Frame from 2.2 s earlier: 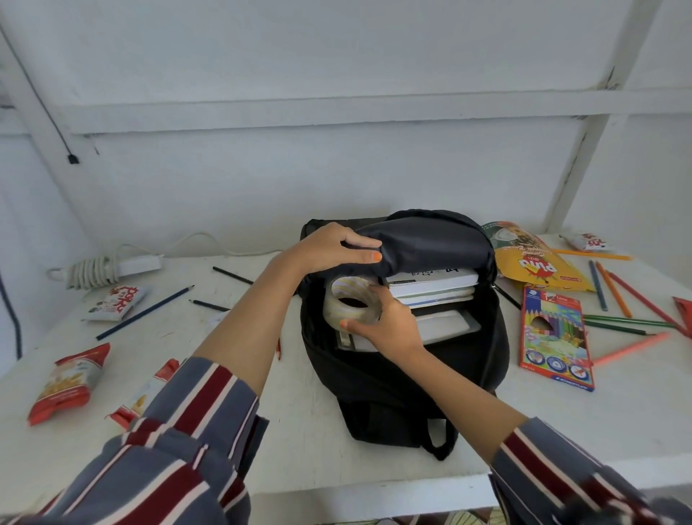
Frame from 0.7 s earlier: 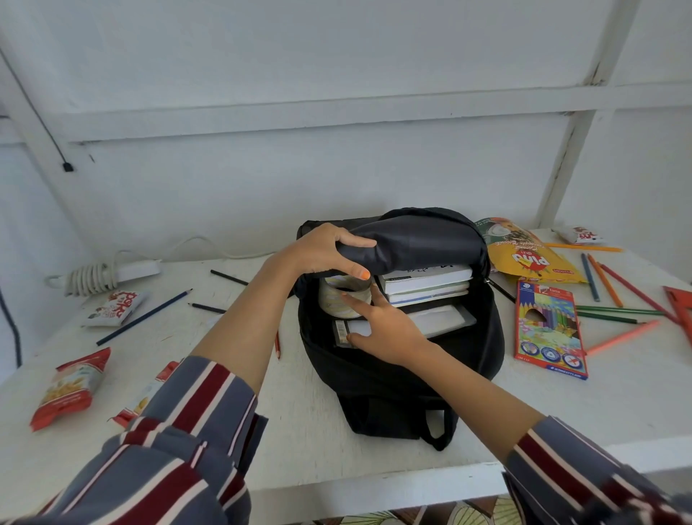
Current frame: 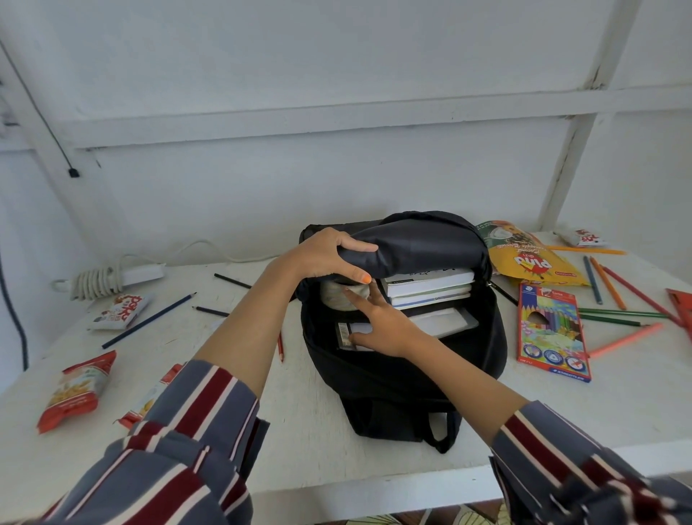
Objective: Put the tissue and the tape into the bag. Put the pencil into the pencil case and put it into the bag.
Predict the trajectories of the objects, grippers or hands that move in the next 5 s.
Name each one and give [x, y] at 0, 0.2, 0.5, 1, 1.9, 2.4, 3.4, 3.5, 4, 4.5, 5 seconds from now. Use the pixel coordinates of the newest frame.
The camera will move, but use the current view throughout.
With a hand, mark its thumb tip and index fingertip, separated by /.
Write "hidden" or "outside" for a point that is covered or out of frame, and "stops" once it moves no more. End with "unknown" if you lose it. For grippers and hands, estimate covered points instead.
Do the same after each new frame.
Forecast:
black backpack: [403, 322] [402, 320] [404, 321] [403, 321] [392, 308] stops
colorful pencil box sleeve: [552, 330] [552, 330] [552, 330] [552, 330] [552, 330] [552, 330] [534, 331] [533, 331] [540, 334] [550, 326] [581, 332]
red cardboard pencil tray: [682, 311] [682, 311] [682, 311] [682, 311] [682, 311] [682, 311] [682, 311] [682, 311] outside outside outside
left hand: [369, 278]/[379, 247] [371, 276]/[379, 245] [370, 277]/[379, 246] [369, 276]/[378, 250] [419, 293]/[394, 313] [542, 308]/[531, 281] [570, 315]/[528, 279] [572, 319]/[523, 277] [585, 330]/[530, 275] [594, 329]/[550, 262] [625, 355]/[596, 280]
right hand: [350, 334]/[344, 284] [352, 339]/[346, 287] [348, 327]/[347, 288] [348, 317]/[350, 283] [452, 385]/[432, 369] [591, 338]/[579, 324] outside outside outside outside outside

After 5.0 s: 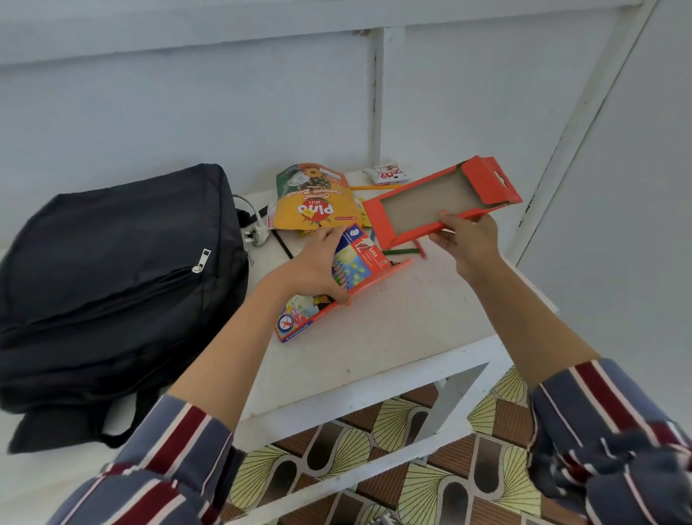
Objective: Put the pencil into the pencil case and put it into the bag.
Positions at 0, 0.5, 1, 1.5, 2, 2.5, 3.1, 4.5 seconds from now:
colorful pencil box sleeve: [329, 281] [328, 279] [324, 288] [317, 293] [313, 298] [312, 301] [315, 303] [312, 315]
red cardboard pencil tray: [438, 202] [430, 214] [420, 224] [405, 222] [395, 220] [386, 223] [371, 231] [336, 245]
left hand: [353, 300]/[344, 225] [352, 300]/[343, 223] [352, 307]/[339, 229] [346, 305]/[328, 235] [333, 275]/[331, 264] [322, 281]/[324, 266] [323, 281]/[326, 266] [320, 292]/[314, 283]
right hand: [439, 212]/[453, 208] [433, 228]/[450, 220] [419, 236]/[435, 227] [406, 231]/[414, 223] [402, 221]/[416, 212] [399, 215]/[406, 211] [379, 229]/[392, 219] [356, 249]/[371, 219]

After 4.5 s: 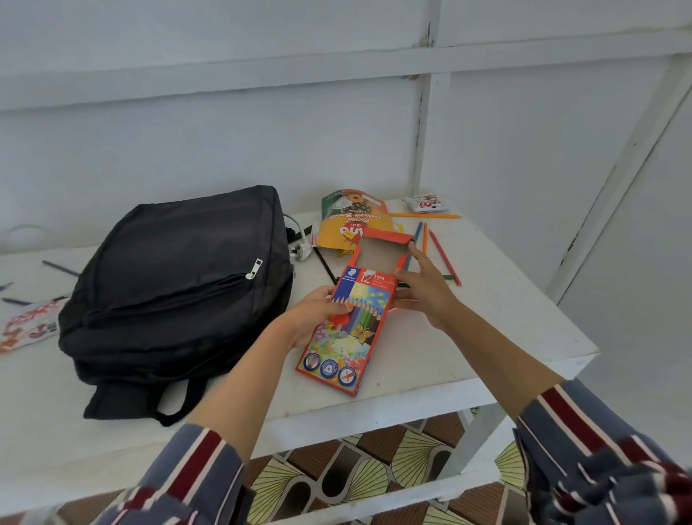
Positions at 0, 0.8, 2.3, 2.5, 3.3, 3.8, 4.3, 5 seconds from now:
colorful pencil box sleeve: [346, 329] [356, 352] [347, 354] [346, 354] [350, 366] [368, 373] [381, 371] [385, 372]
red cardboard pencil tray: [374, 265] [340, 280] [344, 285] [340, 284] [348, 293] [367, 296] [374, 297] [374, 298]
left hand: [355, 308]/[349, 299] [324, 277]/[317, 259] [312, 277]/[319, 290] [313, 279]/[315, 280] [320, 289]/[320, 282] [335, 292]/[340, 285] [345, 298]/[347, 293] [306, 272]/[316, 261]
right hand: [392, 270]/[409, 244] [359, 289]/[364, 266] [358, 295]/[367, 273] [357, 289]/[365, 268] [403, 283]/[396, 276] [406, 277]/[399, 270] [420, 277]/[407, 270] [423, 276]/[411, 271]

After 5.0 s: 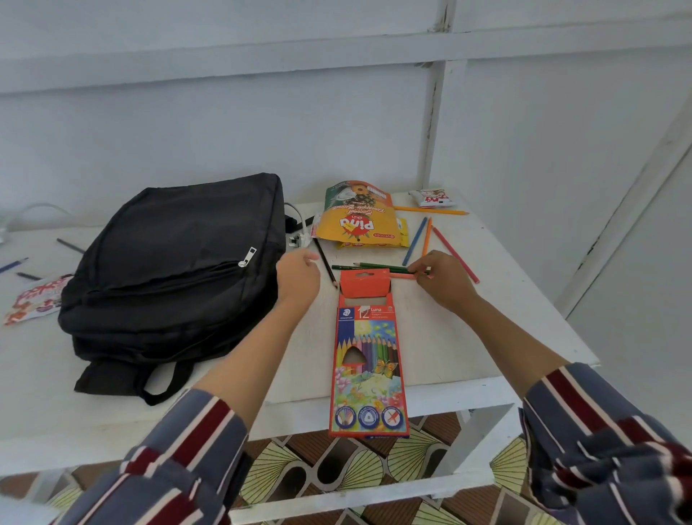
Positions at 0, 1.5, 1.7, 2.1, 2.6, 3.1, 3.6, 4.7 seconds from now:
black pencil: [325, 263] [318, 260] [318, 261] [321, 266] [320, 268] [321, 271] [321, 252] [332, 227]
dark green pencil: [370, 268] [367, 260] [368, 258] [370, 257] [371, 259] [373, 257] [381, 247] [393, 224]
left hand: [300, 262]/[311, 252] [308, 265]/[327, 263] [307, 267]/[324, 267] [319, 269]/[327, 270] [317, 270]/[328, 272] [320, 268]/[330, 269] [323, 257]/[330, 257] [343, 233]/[353, 221]
right hand: [420, 273]/[409, 267] [346, 253]/[345, 255] [345, 250]/[345, 251] [346, 250]/[345, 250] [352, 255]/[347, 251] [351, 252]/[347, 248] [356, 236]/[350, 232] [379, 234]/[381, 232]

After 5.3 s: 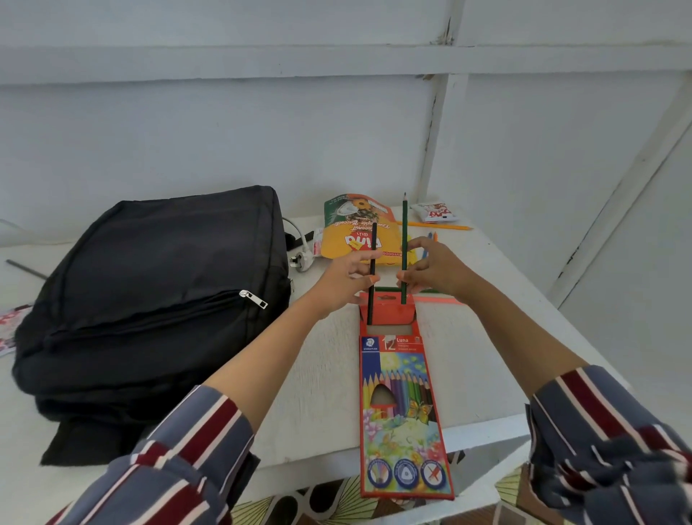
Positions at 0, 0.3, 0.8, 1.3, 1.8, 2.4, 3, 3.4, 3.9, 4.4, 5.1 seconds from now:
red cardboard pencil tray: [388, 320] [388, 320] [388, 320] [388, 320] [388, 320] [388, 320] [388, 320] [388, 320] [382, 319] [380, 316] [373, 310]
black pencil: [372, 274] [373, 282] [375, 288] [372, 292] [370, 295] [369, 295] [369, 296] [375, 294] [375, 293] [370, 287] [369, 282]
dark green pencil: [404, 249] [407, 277] [413, 302] [411, 298] [414, 309] [421, 321] [426, 328] [426, 325] [421, 321] hidden hidden
left hand: [378, 276]/[384, 252] [378, 283]/[385, 261] [377, 291]/[382, 266] [374, 296]/[378, 273] [376, 299]/[376, 279] [374, 299]/[374, 278] [376, 300]/[375, 279] [378, 297]/[381, 277] [375, 297]/[380, 275] [373, 296]/[375, 273] [373, 291]/[375, 266]
right hand: [397, 276]/[402, 252] [398, 302]/[402, 276] [396, 304]/[402, 265] [385, 279]/[382, 257] [391, 291]/[396, 268] [395, 313]/[396, 289] [400, 323]/[395, 300] [391, 326]/[393, 307] [388, 320]/[391, 308] [387, 307]/[394, 309] [380, 295]/[395, 304]

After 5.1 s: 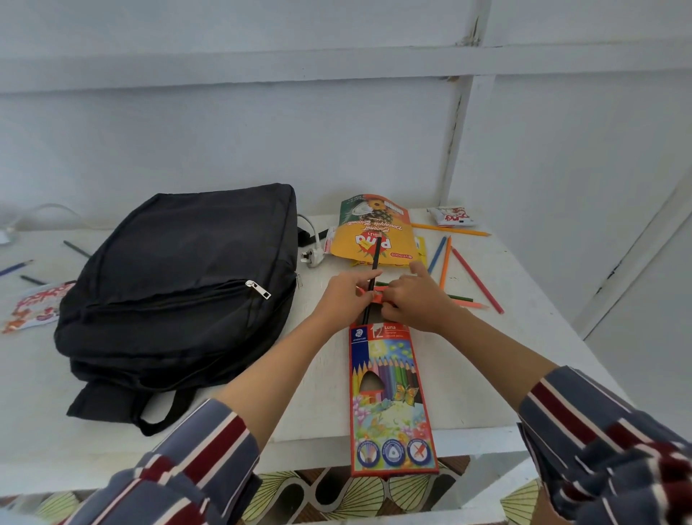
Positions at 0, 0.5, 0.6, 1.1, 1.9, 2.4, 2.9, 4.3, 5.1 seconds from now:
colorful pencil box sleeve: [389, 395] [390, 394] [390, 394] [363, 402] stops
black pencil: [372, 280] [368, 277] [366, 277] [365, 282] [365, 280] [366, 293] [372, 302] [377, 322] [374, 323]
left hand: [374, 290]/[379, 266] [370, 284]/[374, 259] [369, 285]/[372, 259] [366, 290]/[373, 265] [366, 289]/[372, 266] [372, 298]/[370, 279] [380, 311]/[384, 303] [374, 321]/[373, 311] [373, 279]/[380, 271]
right hand: [381, 294]/[397, 304] [393, 288]/[388, 285] [390, 296]/[387, 285] [381, 310]/[388, 303] [384, 282]/[388, 289] [387, 280]/[385, 274] [391, 281]/[386, 281] [376, 321]/[381, 307] [428, 292]/[418, 284]

